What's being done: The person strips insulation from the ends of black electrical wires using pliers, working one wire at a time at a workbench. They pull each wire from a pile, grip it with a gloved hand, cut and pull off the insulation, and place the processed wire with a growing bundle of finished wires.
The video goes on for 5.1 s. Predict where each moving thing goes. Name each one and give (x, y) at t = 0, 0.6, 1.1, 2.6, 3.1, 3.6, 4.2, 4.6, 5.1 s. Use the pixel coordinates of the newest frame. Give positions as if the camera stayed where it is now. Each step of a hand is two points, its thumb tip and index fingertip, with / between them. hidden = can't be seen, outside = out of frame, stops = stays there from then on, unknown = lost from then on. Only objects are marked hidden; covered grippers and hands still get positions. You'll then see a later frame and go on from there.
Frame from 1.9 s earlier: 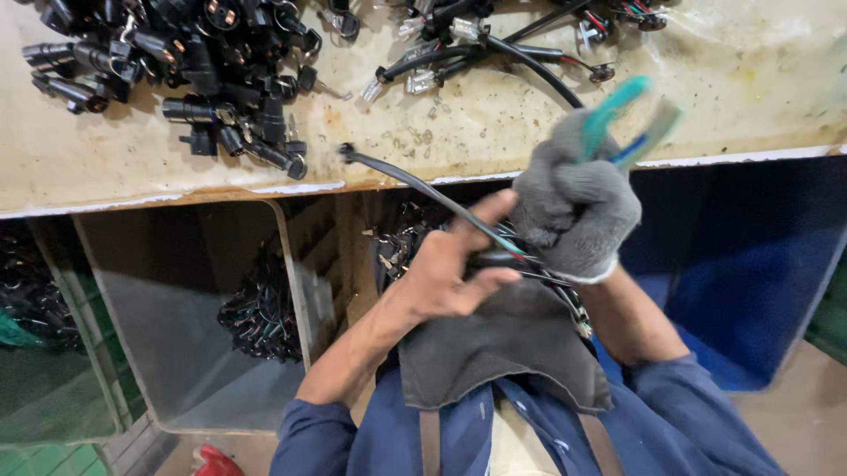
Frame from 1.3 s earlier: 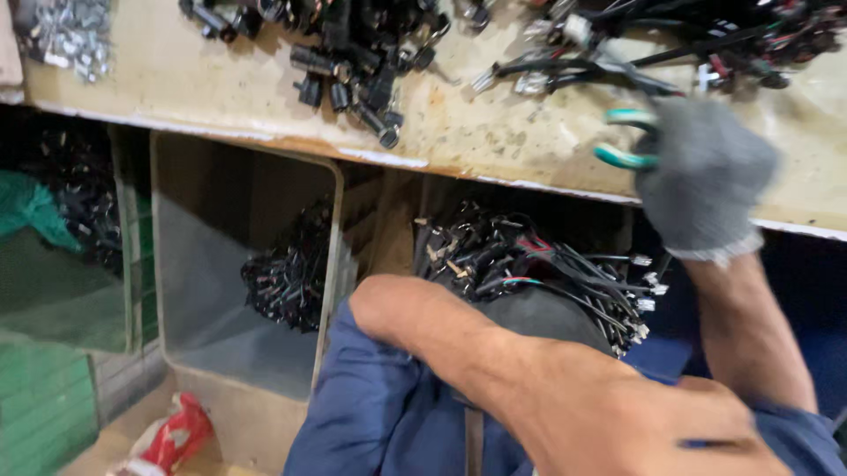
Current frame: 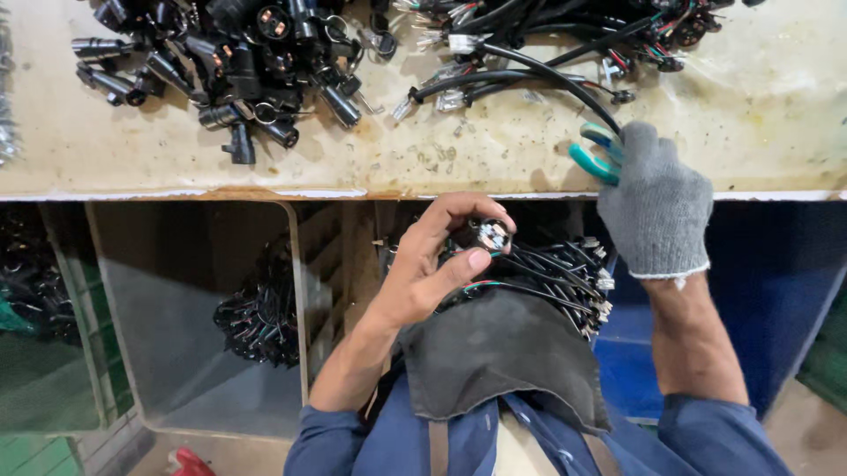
teal-handled pliers: (602, 155) (551, 271) (677, 198) (662, 233) (631, 109) (577, 11) (622, 150) (606, 161) (606, 285)
black cable with connector: (549, 74) (441, 166) (439, 192) hidden hidden hidden hidden hidden hidden
black cable with connector: (510, 75) (510, 75) (510, 75) (435, 158) (548, 157) (558, 239) hidden hidden hidden
black cable with connector: hidden hidden hidden hidden hidden (518, 13) (508, 129) (508, 129) (531, 138)
black ignition switch: (487, 237) (485, 253) (496, 263) hidden hidden hidden hidden hidden hidden
black ignition switch: hidden hidden hidden hidden hidden hidden (384, 81) (377, 111) (498, 243)
left hand: (482, 266)/(489, 220) (500, 249)/(510, 231) (517, 277)/(522, 237) (488, 237)/(509, 232) (484, 265)/(515, 210) (303, 118)/(242, 61) (401, 100)/(361, 76) (396, 131)/(384, 89) (518, 261)/(520, 218)
right hand: (612, 165)/(630, 150) (512, 259)/(516, 241) (610, 216)/(612, 219) (601, 217)/(590, 239) (585, 103)/(591, 90) (622, 13)/outside (644, 148)/(651, 115) (612, 175)/(625, 148) (548, 244)/(556, 226)

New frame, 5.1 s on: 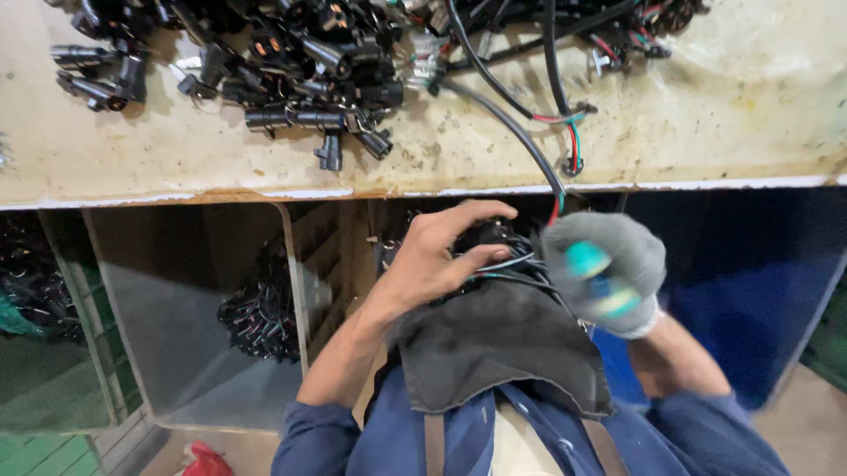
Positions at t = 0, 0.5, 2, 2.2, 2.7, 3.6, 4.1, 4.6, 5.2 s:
teal-handled pliers: (596, 278) (755, 260) (593, 157) (634, 115) (562, 272) (601, 44) (594, 165) (625, 190) (553, 237)
black cable with connector: (516, 130) (487, 146) hidden hidden hidden hidden hidden hidden hidden
black cable with connector: (482, 69) (482, 69) (517, 79) (540, 62) (513, 135) (626, 318) (537, 277) hidden hidden
black cable with connector: (552, 56) (552, 56) (552, 56) (552, 56) (552, 56) (571, 58) (579, 58) (561, 103) (453, 124)
black ignition switch: (487, 237) (501, 252) hidden hidden hidden hidden hidden hidden hidden
black ignition switch: hidden hidden (337, 155) (441, 234) (491, 253) hidden hidden hidden hidden
black ignition switch: hidden hidden hidden (374, 142) (374, 142) (374, 142) (384, 154) (480, 238) (483, 246)
left hand: (508, 255)/(508, 212) (518, 270)/(526, 230) (378, 164)/(340, 132) (470, 269)/(472, 208) (509, 252)/(515, 224) (481, 288)/(507, 235) (394, 169)/(383, 141) (503, 263)/(508, 199) (490, 258)/(498, 207)
right hand: (538, 236)/(544, 219) (625, 246)/(618, 246) (601, 162)/(611, 144) (617, 123)/(635, 101) (523, 270)/(517, 250) (538, 61)/(550, 49) (589, 147)/(611, 142) (574, 190)/(590, 172) (503, 236)/(505, 227)

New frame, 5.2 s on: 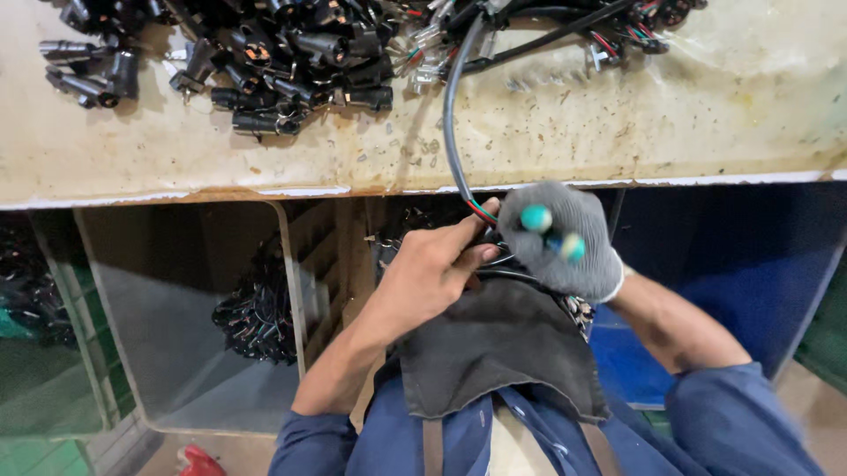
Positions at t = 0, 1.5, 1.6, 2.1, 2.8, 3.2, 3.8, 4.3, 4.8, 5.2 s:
teal-handled pliers: (552, 233) (672, 183) (644, 186) (519, 304) (697, 167) outside (579, 123) (591, 156) (648, 102) (495, 273)
black cable with connector: hidden (601, 42) (589, 64) (458, 115) (448, 121) (523, 24) (599, 37) stops
black cable with connector: hidden hidden hidden hidden hidden hidden (526, 68) (492, 109) (544, 65) (472, 124)
black ignition switch: hidden (402, 221) (419, 199) (483, 235) (478, 243) (494, 107) (529, 147) stops
black ignition switch: hidden hidden hidden hidden hidden hidden (389, 151) (391, 221) (504, 249) (468, 235)
left hand: (489, 255)/(496, 203) (428, 215)/(434, 196) (439, 199)/(445, 190) (500, 245)/(513, 216) (505, 253)/(500, 211) (514, 137)/(526, 96) (407, 149)/(386, 127) (430, 209)/(392, 182) (501, 276)/(525, 238) (482, 242)/(498, 208)
right hand: (501, 232)/(504, 223) (608, 179)/(626, 161) (597, 187)/(611, 172) (514, 267)/(515, 253) (612, 177)/(621, 182) outside (594, 104)/(599, 72) (603, 170)/(608, 138) (608, 130)/(607, 116) (500, 266)/(496, 241)

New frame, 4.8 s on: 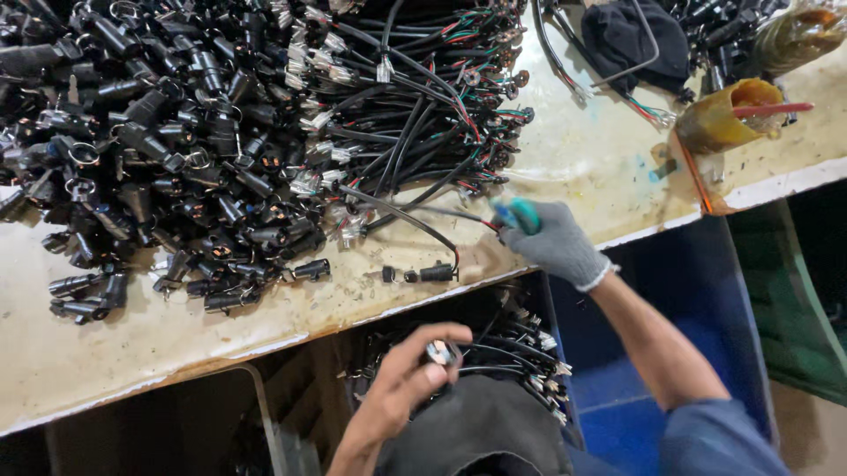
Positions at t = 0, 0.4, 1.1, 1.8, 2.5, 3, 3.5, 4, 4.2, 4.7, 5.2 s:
teal-handled pliers: (516, 217) (444, 378) (542, 268) (550, 305) (483, 168) (467, 301) (504, 259) (458, 375) (485, 302) (491, 246) (505, 223)
black cable with connector: (413, 221) (413, 221) (413, 221) (319, 296) hidden hidden hidden hidden hidden hidden hidden
black cable with connector: (437, 210) (393, 264) (400, 260) (330, 301) hidden hidden hidden hidden hidden hidden hidden
black cable with connector: hidden hidden hidden hidden (411, 131) (420, 195) (419, 214) (361, 272) (370, 275) (387, 294) (495, 425)
black cable with connector: hidden hidden hidden hidden (432, 118) (432, 192) stops
black ignition switch: (441, 354) (416, 351) (442, 352) hidden hidden hidden hidden hidden hidden hidden hidden
black ignition switch: (311, 270) (311, 270) (311, 270) (311, 270) (311, 270) (295, 293) (412, 347) (414, 354) (416, 351) (443, 374) hidden
left hand: (444, 379)/(455, 341) (429, 354)/(433, 322) (462, 360)/(454, 325) (427, 337)/(423, 331) (451, 385)/(445, 355) (311, 301)/(304, 275) (415, 349)/(425, 329) (427, 343)/(430, 327) (432, 346)/(429, 328) (456, 378)/(434, 322) (417, 377)/(427, 335)
right hand: (497, 241)/(495, 232) (448, 371)/(436, 349) (497, 298)/(505, 302) (503, 307)/(488, 290) (438, 178)/(447, 168) (482, 275)/(472, 262) (466, 286)/(459, 274) (443, 352)/(430, 333) (457, 311)/(460, 312) (484, 286)/(482, 280) (517, 233)/(496, 209)

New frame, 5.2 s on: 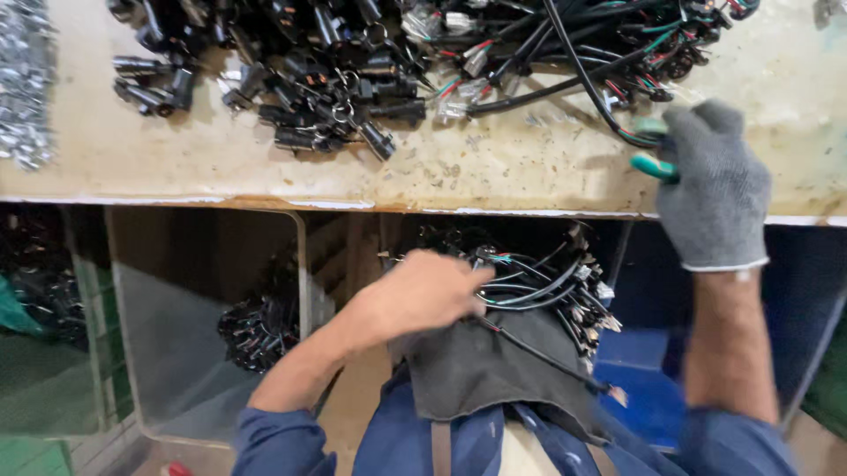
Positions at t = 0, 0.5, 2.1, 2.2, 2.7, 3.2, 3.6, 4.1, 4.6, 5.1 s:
teal-handled pliers: (655, 151) (606, 194) hidden (578, 69) (695, 203) (627, 186) (596, 210) (603, 189) (563, 279) (719, 237)
black cable with connector: (582, 73) (568, 92) (544, 293) hidden hidden hidden hidden hidden hidden hidden
black cable with connector: hidden hidden hidden (518, 58) (531, 183) (531, 183) (521, 143) (518, 120) (445, 180) (446, 217)
black ignition switch: (376, 139) (427, 209) hidden hidden hidden hidden hidden hidden hidden hidden
black ignition switch: hidden hidden hidden hidden hidden (407, 182) (447, 276) (503, 249) (496, 259) (512, 283)
left hand: (475, 284)/(500, 247) (454, 222)/(445, 180) (460, 297)/(470, 256) (442, 260)/(446, 222) (403, 133)/(398, 101) (394, 204)/(405, 158) (462, 260)/(467, 261) (498, 250)/(514, 236) (508, 253)/(518, 238) (524, 284)/(534, 259)
right hand: (661, 168)/(656, 129) (609, 198)/(624, 184) unknown

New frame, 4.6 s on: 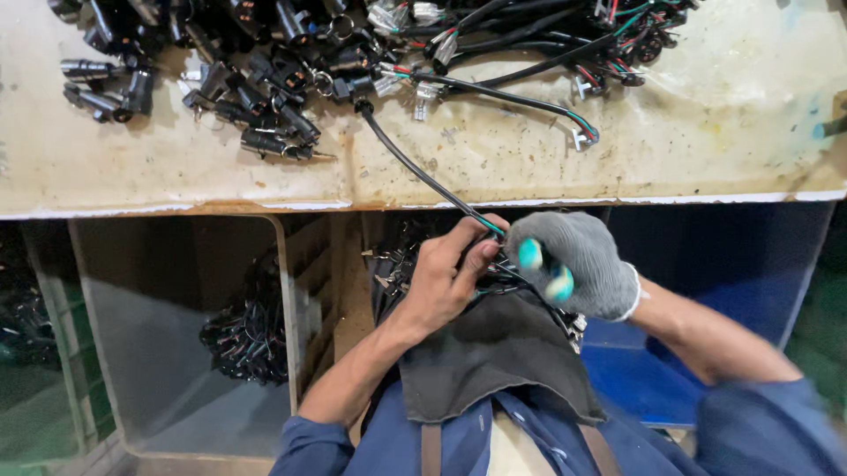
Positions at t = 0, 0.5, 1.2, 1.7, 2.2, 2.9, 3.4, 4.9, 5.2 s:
teal-handled pliers: (544, 268) (692, 219) (549, 146) (638, 126) (513, 282) (652, 200) outside (568, 180) (578, 182)
black cable with connector: (421, 175) (425, 212) hidden hidden hidden hidden hidden hidden hidden
black cable with connector: (492, 93) (492, 93) (500, 96) (516, 98) (440, 158) (450, 171) hidden hidden hidden
black ignition switch: (476, 251) (494, 275) hidden hidden hidden hidden hidden hidden hidden
black ignition switch: hidden hidden (354, 57) (341, 102) (472, 244) (484, 258) hidden hidden hidden
black ignition switch: hidden hidden hidden hidden hidden hidden hidden (447, 241) (420, 215)
left hand: (488, 245)/(498, 229) (505, 275)/(514, 250) (367, 83)/(371, 42) (353, 118)/(331, 62) (496, 244)/(504, 233) (508, 265)/(502, 218) (389, 174)/(354, 116) (438, 234)/(463, 220) (430, 220)/(437, 222)
right hand: (520, 280)/(511, 255) (613, 238)/(616, 234) (572, 150)/(575, 122) (605, 142)/(625, 116) (508, 253)/(494, 241) (577, 214)/(579, 216) outside (565, 161)/(588, 145) (578, 176)/(599, 162)

